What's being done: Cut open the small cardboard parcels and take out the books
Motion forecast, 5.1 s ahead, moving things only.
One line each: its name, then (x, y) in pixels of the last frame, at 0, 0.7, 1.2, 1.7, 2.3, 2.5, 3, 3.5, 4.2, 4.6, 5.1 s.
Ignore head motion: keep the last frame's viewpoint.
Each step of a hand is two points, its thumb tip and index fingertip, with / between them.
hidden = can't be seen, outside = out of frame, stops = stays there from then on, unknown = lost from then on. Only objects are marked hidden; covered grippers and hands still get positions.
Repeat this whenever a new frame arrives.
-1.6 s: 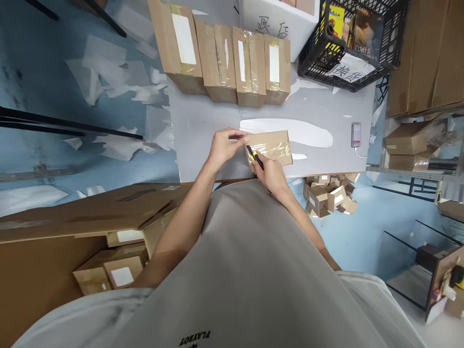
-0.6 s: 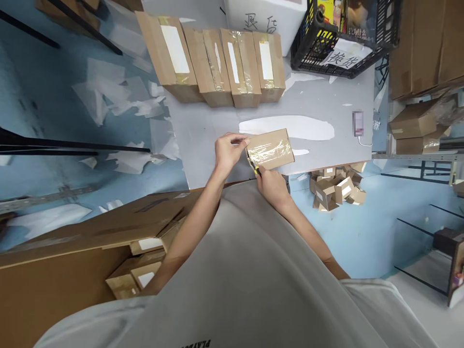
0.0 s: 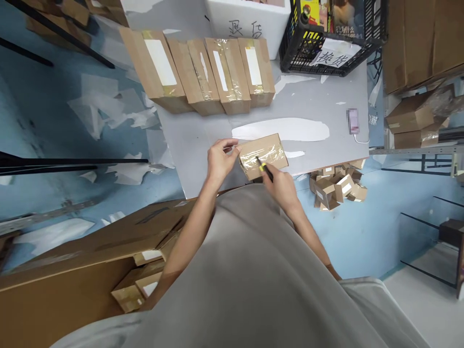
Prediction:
small taped cardboard parcel: (262, 157) (256, 157) (257, 158) (258, 158) (260, 160) (261, 161) (248, 160) (232, 163) (259, 157) stops
black and yellow utility knife: (265, 169) (284, 167) (283, 165) (281, 163) (285, 168) (286, 176) (295, 165) (268, 155) (269, 155) (247, 163) (247, 163)
left hand: (240, 147)/(240, 141) (276, 158)/(279, 155) (277, 158)/(279, 157) (278, 158)/(280, 157) (279, 160)/(280, 158) (278, 160)/(280, 158) (260, 158)/(258, 146) (204, 164)/(207, 155) (238, 167)/(234, 156) (240, 170)/(234, 156) (239, 169)/(237, 159)
right hand: (265, 172)/(263, 166) (282, 168)/(282, 160) (281, 167)/(284, 160) (285, 170)/(286, 161) (288, 176)/(286, 172) (288, 182)/(286, 181) (291, 164)/(287, 169) (267, 153)/(268, 162) (270, 157)/(267, 152) (247, 165)/(249, 163) (249, 164)/(249, 162)

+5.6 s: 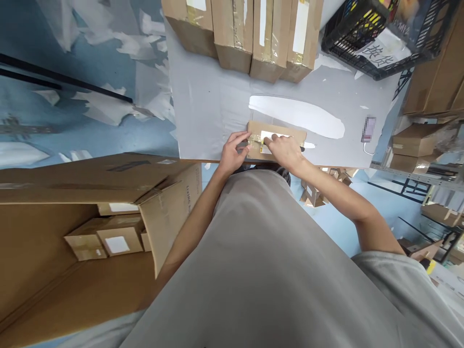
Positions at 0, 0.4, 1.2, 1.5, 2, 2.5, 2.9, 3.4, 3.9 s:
small taped cardboard parcel: (276, 141) (279, 145) (253, 138) (253, 142) (255, 144) (246, 141) (258, 136) (278, 154) (287, 143)
black and yellow utility knife: (264, 144) (303, 152) (283, 150) (282, 157) (288, 165) (294, 160) (301, 151) (306, 152) (316, 135)
left hand: (253, 145)/(251, 133) (255, 146)/(255, 134) (247, 122)/(232, 109) (243, 121)/(229, 110) (246, 123)/(234, 114) (229, 111)/(223, 107) (223, 115)/(224, 115) (258, 135)/(258, 131) (273, 134)/(271, 128)
right hand: (276, 144)/(270, 144) (310, 155)/(303, 154) (287, 153)/(282, 152) (290, 163)/(281, 157) (296, 171)/(289, 168) (286, 154)/(285, 163) (290, 144)/(290, 151) (301, 151)/(300, 149) (307, 136)/(306, 137)

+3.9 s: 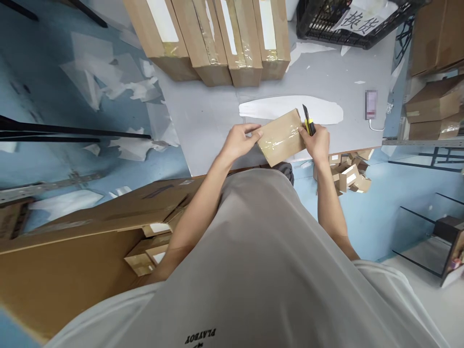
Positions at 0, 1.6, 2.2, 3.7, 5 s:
small taped cardboard parcel: (281, 138) (281, 130) (282, 131) (274, 130) (273, 135)
black and yellow utility knife: (309, 123) (263, 139) (269, 154) (300, 143) (301, 147)
left hand: (264, 133)/(262, 128) (262, 125)/(260, 119) (259, 124)/(259, 117) (296, 139)/(296, 127) (294, 140)/(293, 136)
right hand: (299, 126)/(300, 127) (269, 147)/(265, 150) (271, 162)/(273, 162) (299, 146)/(296, 139) (302, 151)/(300, 153)

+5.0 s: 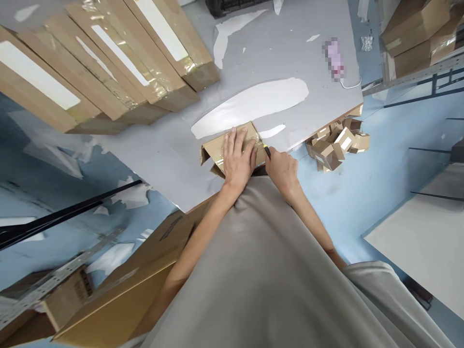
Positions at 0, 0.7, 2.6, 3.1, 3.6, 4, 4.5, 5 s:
small taped cardboard parcel: (232, 151) (232, 149) (237, 140) (252, 131) (218, 149) (218, 154) (221, 160) (222, 159)
black and yellow utility knife: (267, 151) (268, 148) (279, 120) (281, 123) stops
left hand: (256, 147)/(256, 140) (256, 148)/(257, 140) (204, 152)/(213, 155) (215, 137)/(227, 141) (184, 161)/(183, 159) (199, 174)/(195, 174) (217, 186)/(218, 181) (223, 172)/(228, 172)
right hand: (268, 156)/(270, 156) (268, 153)/(270, 153) (249, 136)/(255, 121) (282, 118)/(280, 116) unknown

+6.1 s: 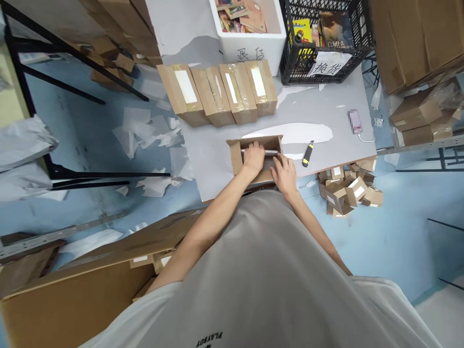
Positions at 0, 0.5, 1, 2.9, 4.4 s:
blue, white and yellow book: (268, 154) (270, 153) (250, 137) (318, 127) (316, 129)
translucent white wrapping paper: (268, 154) (272, 154) (248, 136) (359, 101) (349, 104)
left hand: (258, 153)/(261, 151) (261, 157)/(264, 155) (231, 135)/(232, 128) (314, 121)/(298, 124) (307, 132)/(295, 126)
right hand: (273, 167)/(271, 158) (278, 163)/(284, 150) (281, 155)/(279, 143) (325, 120)/(322, 131) (323, 123)/(322, 130)

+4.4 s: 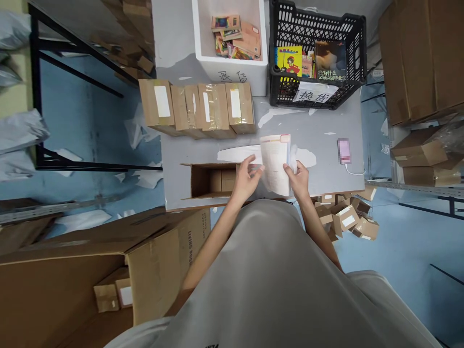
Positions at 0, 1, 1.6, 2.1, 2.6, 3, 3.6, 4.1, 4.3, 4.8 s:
blue, white and yellow book: (278, 166) (259, 165) (272, 167) (284, 168) (279, 170) (264, 171) (179, 169) (197, 173) (211, 164) (246, 164)
translucent white wrapping paper: (276, 165) (293, 164) (270, 166) (247, 165) (259, 162) (267, 159) (278, 155) hidden hidden hidden
left hand: (267, 168)/(259, 158) (250, 168)/(251, 166) (254, 164)/(257, 167) (230, 158)/(230, 158) (271, 180)/(270, 178) (248, 183)/(256, 178) (167, 191)/(179, 180) (179, 191)/(195, 177) (192, 173)/(204, 166) (203, 166)/(221, 153)
right hand: (282, 163)/(286, 168) (307, 159)/(300, 159) (283, 166)/(278, 164) (294, 169)/(289, 166) (293, 166)/(284, 167) (283, 161)/(271, 169) (279, 156)/(285, 148) (245, 159)/(236, 161) (230, 172)/(237, 161) (268, 172)/(267, 158)

